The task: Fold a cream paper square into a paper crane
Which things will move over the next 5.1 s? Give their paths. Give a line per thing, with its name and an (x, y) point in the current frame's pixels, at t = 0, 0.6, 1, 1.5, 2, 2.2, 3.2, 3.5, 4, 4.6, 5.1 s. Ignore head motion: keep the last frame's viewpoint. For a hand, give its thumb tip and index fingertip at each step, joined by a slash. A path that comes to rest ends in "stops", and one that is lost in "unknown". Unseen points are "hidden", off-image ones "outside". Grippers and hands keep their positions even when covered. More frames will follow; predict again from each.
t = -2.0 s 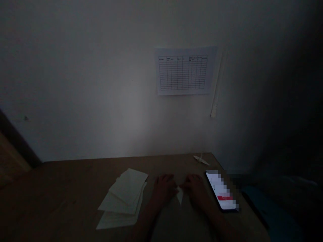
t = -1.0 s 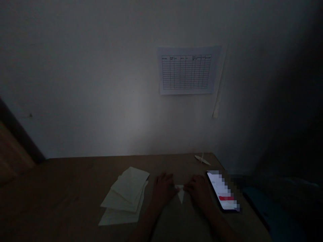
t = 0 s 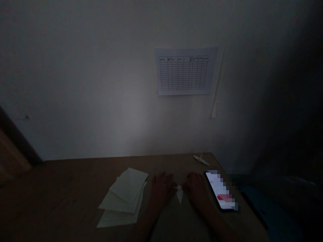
left hand: (176, 190)/(177, 186) (174, 189)/(171, 184) (175, 190)/(178, 186) (175, 190)/(176, 187) (173, 190)/(173, 188) (173, 191)/(173, 186) (175, 190)/(178, 183) (174, 190)/(177, 184) (173, 186)/(174, 184) (172, 190)/(176, 184) (173, 190)/(176, 184)

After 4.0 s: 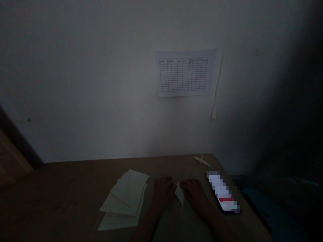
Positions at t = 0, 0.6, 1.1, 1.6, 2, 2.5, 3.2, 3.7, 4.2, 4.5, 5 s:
left hand: (174, 187)/(175, 186) (174, 191)/(177, 186) (174, 191)/(177, 186) (175, 193)/(177, 186) (178, 200)/(177, 186) (181, 207)/(177, 186) (180, 208)/(177, 187) (180, 209)/(177, 186) (177, 196)/(177, 186) (174, 194)/(177, 186) (176, 192)/(177, 188)
right hand: (186, 191)/(178, 186) (187, 191)/(180, 188) (187, 191)/(182, 188) (188, 195)/(180, 191) (188, 199)/(181, 194) (187, 195)/(183, 197) (184, 198)/(181, 201) (187, 194)/(181, 197) (187, 192)/(182, 194) (186, 195)/(181, 186) (187, 191)/(181, 185)

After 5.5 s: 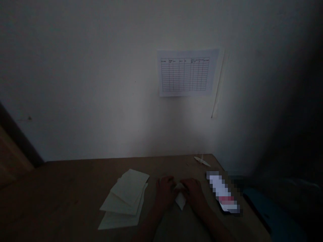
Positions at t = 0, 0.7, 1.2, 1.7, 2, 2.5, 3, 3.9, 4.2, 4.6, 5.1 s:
left hand: (177, 190)/(176, 186) (174, 192)/(176, 185) (174, 192)/(176, 185) (177, 193)/(176, 185) (178, 194)/(177, 186) (182, 200)/(177, 184) (185, 207)/(178, 187) (185, 208)/(178, 185) (184, 205)/(179, 186) (177, 187)/(177, 186) (178, 188)/(178, 188)
right hand: (184, 189)/(179, 184) (187, 193)/(179, 181) (191, 191)/(185, 182) (187, 192)/(183, 184) (186, 193)/(182, 185) (185, 193)/(182, 189) (183, 192)/(183, 189) (184, 189)/(182, 190) (184, 189)/(183, 191) (184, 188)/(181, 190) (182, 191)/(180, 193)

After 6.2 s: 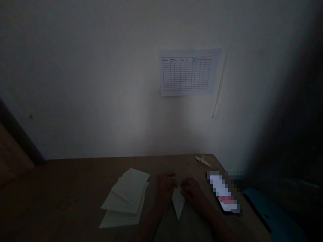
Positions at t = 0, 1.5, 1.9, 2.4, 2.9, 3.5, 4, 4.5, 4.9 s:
right hand: (181, 191)/(180, 194) (182, 189)/(180, 191) (181, 190)/(180, 192) (182, 191)/(182, 192) (183, 192)/(184, 193) (186, 192)/(184, 192) (184, 192)/(183, 193) (184, 192)/(183, 194) (186, 189)/(184, 188)

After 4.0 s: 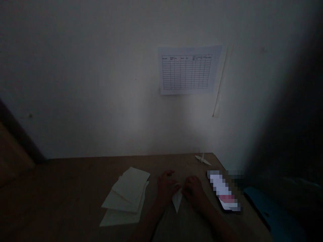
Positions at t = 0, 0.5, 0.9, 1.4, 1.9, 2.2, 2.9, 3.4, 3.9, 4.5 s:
small folded cream origami paper: (177, 198) (177, 197) (180, 193) (183, 190) (183, 189) (183, 190) (180, 193) stops
left hand: (178, 186)/(178, 184) (177, 181)/(176, 181) (175, 180)/(175, 181) (175, 188)/(177, 185) (176, 189)/(178, 185) (178, 187)/(178, 185) (177, 190)/(176, 188) stops
right hand: (184, 191)/(183, 191) (184, 191)/(183, 192) (186, 187)/(184, 187) (189, 184)/(188, 184) (189, 184)/(187, 184) (189, 185)/(186, 185) (186, 188)/(184, 187) (185, 189)/(184, 187) (180, 198)/(181, 185) (181, 197)/(180, 185)

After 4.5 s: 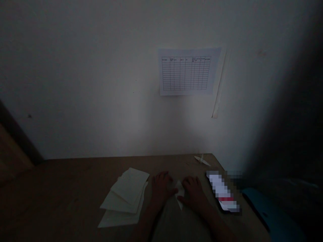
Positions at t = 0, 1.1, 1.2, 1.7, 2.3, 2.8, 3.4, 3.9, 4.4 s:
small folded cream origami paper: (180, 193) (178, 190) (178, 190) (181, 187) (180, 185) stops
left hand: (175, 190)/(172, 182) (172, 185)/(169, 174) (171, 186)/(169, 174) (177, 189)/(179, 187) (177, 189)/(180, 179) (178, 187)/(177, 177) (172, 183)/(170, 173) (178, 190)/(180, 177) (181, 191)/(181, 180)
right hand: (180, 198)/(180, 186) (182, 193)/(177, 196) (182, 193)/(178, 196) (185, 190)/(184, 191) (186, 189)/(181, 188) (186, 188)/(181, 190) (187, 187)/(181, 189) (187, 189)/(182, 189) (189, 188)/(185, 191)

